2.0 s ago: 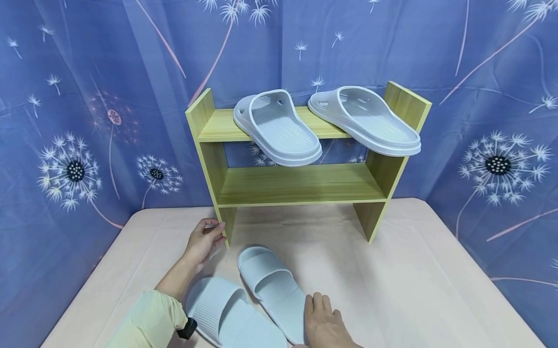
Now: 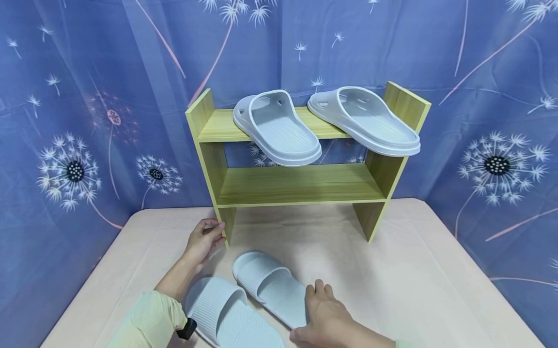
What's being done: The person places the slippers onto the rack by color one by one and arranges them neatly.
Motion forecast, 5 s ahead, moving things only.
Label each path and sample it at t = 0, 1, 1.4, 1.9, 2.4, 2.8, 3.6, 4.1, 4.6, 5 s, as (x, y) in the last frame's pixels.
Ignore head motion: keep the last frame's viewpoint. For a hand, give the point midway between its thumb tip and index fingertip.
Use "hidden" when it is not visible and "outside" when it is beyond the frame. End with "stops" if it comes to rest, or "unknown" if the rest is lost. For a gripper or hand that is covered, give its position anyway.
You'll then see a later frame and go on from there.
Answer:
light blue slide slipper: (275, 290) (285, 288) (290, 281) (296, 269) (300, 262) (307, 247) (330, 212) (338, 198) (342, 195) (342, 194)
right hand: (303, 313) (315, 309) (322, 300) (328, 289) (332, 288) (338, 273) (355, 237) (356, 216) stops

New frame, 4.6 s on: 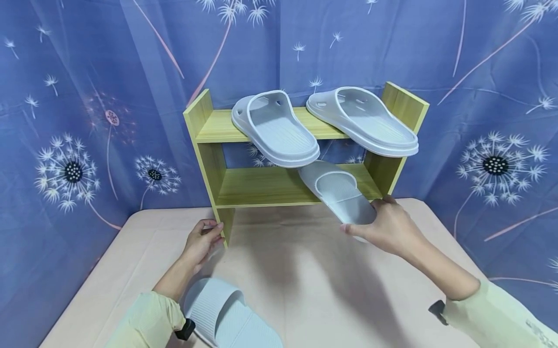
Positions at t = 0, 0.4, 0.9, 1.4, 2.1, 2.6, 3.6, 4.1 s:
right hand: (358, 219) (359, 217) (359, 215) (361, 217) (356, 208) (341, 223) (309, 277) (299, 294)

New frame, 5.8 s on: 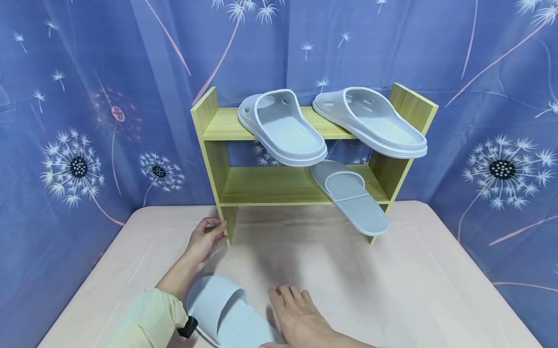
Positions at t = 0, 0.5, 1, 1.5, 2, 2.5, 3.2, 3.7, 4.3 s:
light blue slide slipper: (233, 317) (233, 317) (233, 317) (232, 317) (234, 319) (235, 320) (248, 314) (265, 301) (282, 277)
right hand: (267, 318) (262, 328) (261, 341) (255, 344) (260, 341) (265, 340) (274, 330) (296, 316) (315, 300)

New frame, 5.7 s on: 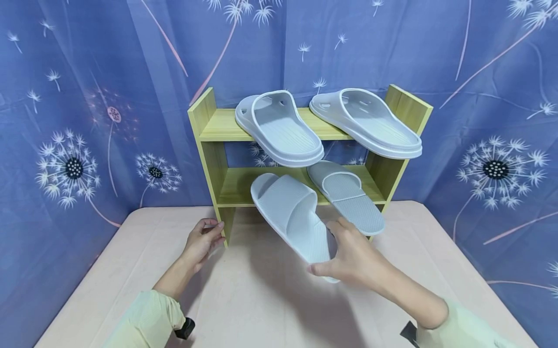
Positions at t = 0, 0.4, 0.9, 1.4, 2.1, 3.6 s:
light blue slide slipper: (296, 223) (293, 214) (292, 204) (292, 200) (285, 196) (282, 194)
right hand: (318, 249) (311, 237) (309, 230) (309, 226) (299, 220) (294, 210)

